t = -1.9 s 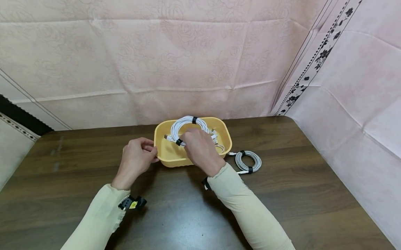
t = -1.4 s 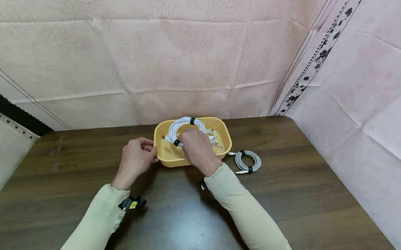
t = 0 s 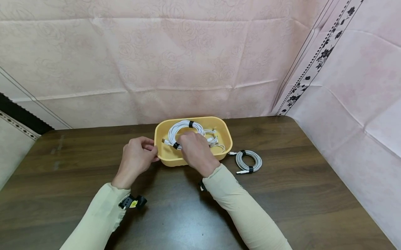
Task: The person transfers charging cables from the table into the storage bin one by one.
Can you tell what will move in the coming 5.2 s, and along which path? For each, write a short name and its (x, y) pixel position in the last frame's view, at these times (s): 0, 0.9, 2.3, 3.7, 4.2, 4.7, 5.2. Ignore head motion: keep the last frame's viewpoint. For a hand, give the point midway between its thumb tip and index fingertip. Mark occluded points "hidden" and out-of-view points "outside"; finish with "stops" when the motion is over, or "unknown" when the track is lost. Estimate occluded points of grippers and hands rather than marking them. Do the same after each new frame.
large coiled white cable: (186, 135) (185, 136) (183, 138) (182, 141) stops

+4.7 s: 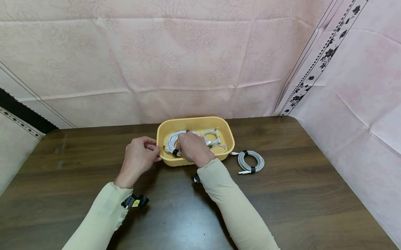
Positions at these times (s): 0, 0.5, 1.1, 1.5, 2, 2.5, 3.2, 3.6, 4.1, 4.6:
right hand: (184, 152) (184, 154) (183, 153) (180, 153) (180, 149) (181, 148) (188, 146) (190, 147) (194, 147) (195, 148)

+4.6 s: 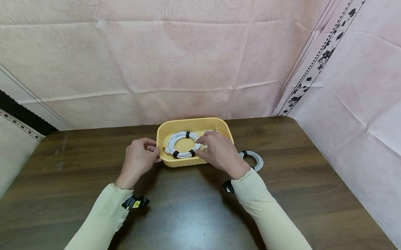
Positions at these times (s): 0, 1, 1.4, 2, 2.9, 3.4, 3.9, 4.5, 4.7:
right hand: (195, 148) (203, 149) (206, 150) (209, 150) (218, 152) (223, 153) (227, 151) (232, 151) (233, 151)

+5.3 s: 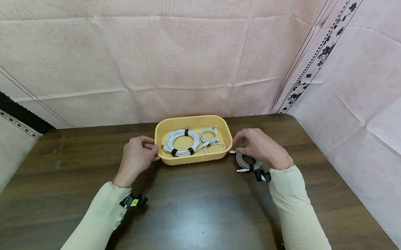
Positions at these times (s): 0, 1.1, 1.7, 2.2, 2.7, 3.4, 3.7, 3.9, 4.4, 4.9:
right hand: (234, 148) (236, 149) (237, 150) (239, 150) (242, 151) (243, 151) stops

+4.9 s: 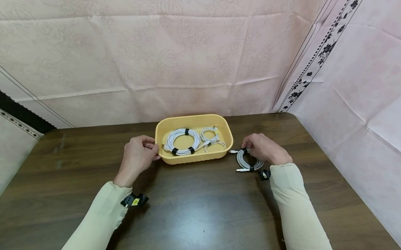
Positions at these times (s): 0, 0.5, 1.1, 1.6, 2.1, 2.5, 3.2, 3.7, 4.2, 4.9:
coiled gray cable with black straps: (250, 159) (251, 159) (251, 158) (252, 156) (253, 154) (253, 153) (255, 151) (255, 149) (257, 147) (254, 145)
right hand: (246, 151) (246, 150) (246, 149) (248, 147) (249, 145) (250, 143) (253, 141) (254, 139) (255, 137) (252, 135)

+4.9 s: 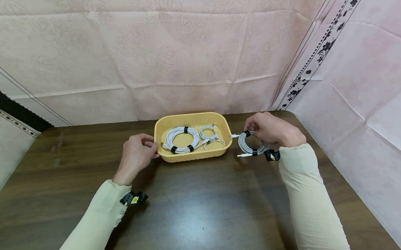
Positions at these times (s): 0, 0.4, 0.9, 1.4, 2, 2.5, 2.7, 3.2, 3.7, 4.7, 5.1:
coiled gray cable with black straps: (253, 143) (249, 142) (245, 140) (242, 139) (237, 139) (233, 139) (233, 138) (230, 138) (227, 138) (221, 135) (218, 134)
right hand: (251, 133) (247, 131) (245, 130) (241, 129) (235, 129) (231, 130) (231, 130) (230, 131) (228, 131) (223, 128) (222, 127)

